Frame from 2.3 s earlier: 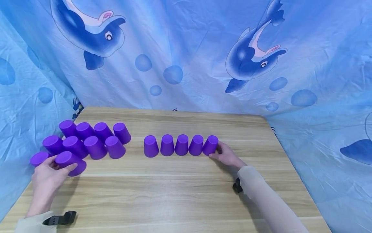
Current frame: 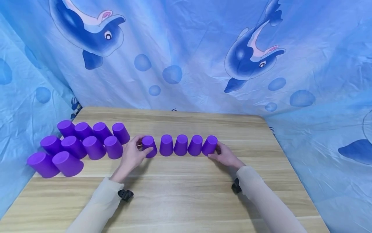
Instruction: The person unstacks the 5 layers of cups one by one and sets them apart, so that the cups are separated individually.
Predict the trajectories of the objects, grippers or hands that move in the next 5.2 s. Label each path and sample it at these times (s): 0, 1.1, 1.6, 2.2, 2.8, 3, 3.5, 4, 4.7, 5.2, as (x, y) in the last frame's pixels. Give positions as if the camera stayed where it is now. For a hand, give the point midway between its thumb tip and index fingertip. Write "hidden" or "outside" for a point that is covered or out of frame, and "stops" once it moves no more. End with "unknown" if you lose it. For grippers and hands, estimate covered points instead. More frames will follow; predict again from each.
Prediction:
purple plastic cup: (149, 146) (123, 161) (106, 166) (88, 167) (85, 167) stops
purple plastic cup: (166, 145) (166, 145) (166, 145) (166, 145) (166, 145) (166, 145) (166, 145) (166, 145) (165, 146) (149, 152)
left hand: (144, 143) (117, 156) (99, 159) (81, 162) (77, 161) (76, 156) (125, 143) (159, 141) (160, 142) (145, 146)

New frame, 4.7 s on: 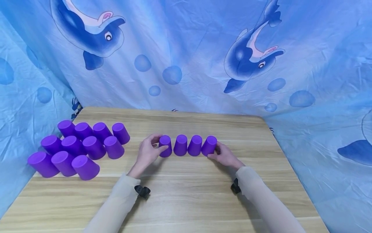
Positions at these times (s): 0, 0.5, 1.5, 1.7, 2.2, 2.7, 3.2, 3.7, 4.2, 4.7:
purple plastic cup: (165, 146) (149, 152) (117, 161) (115, 161) (110, 162) stops
purple plastic cup: (181, 146) (181, 146) (181, 146) (181, 146) (181, 146) (181, 146) (181, 146) (181, 145) (179, 145) (161, 137)
left hand: (160, 142) (145, 146) (111, 156) (107, 156) (102, 156) (118, 141) (160, 142) (176, 143) (177, 142) (157, 133)

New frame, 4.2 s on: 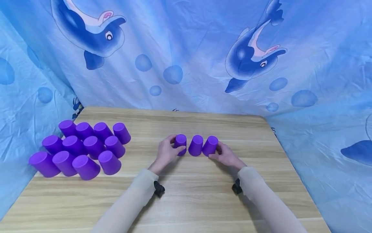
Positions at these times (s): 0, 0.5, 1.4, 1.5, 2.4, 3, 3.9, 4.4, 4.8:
purple plastic cup: (180, 145) (162, 137) (144, 132) stops
purple plastic cup: (196, 146) (196, 146) (196, 146) (196, 146) (196, 146) (196, 146) (196, 144) (176, 143) (166, 144)
left hand: (178, 142) (158, 133) (137, 129) (137, 129) (148, 122) (181, 140) (194, 142) (174, 141) (163, 141)

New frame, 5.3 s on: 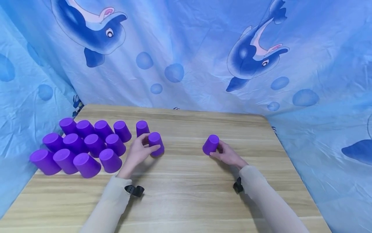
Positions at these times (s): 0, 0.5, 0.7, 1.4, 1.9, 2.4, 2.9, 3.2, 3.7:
purple plastic cup: (156, 144) (143, 146) (140, 146) stops
purple plastic cup: (211, 144) (211, 144) (211, 144) (210, 145) (201, 146) (180, 153) (168, 158) (159, 159) (146, 164)
left hand: (151, 141) (138, 142) (134, 142) stops
right hand: (208, 149) (207, 149) (208, 149) (207, 149) (199, 150) (177, 156) (164, 161) (155, 162) (142, 167)

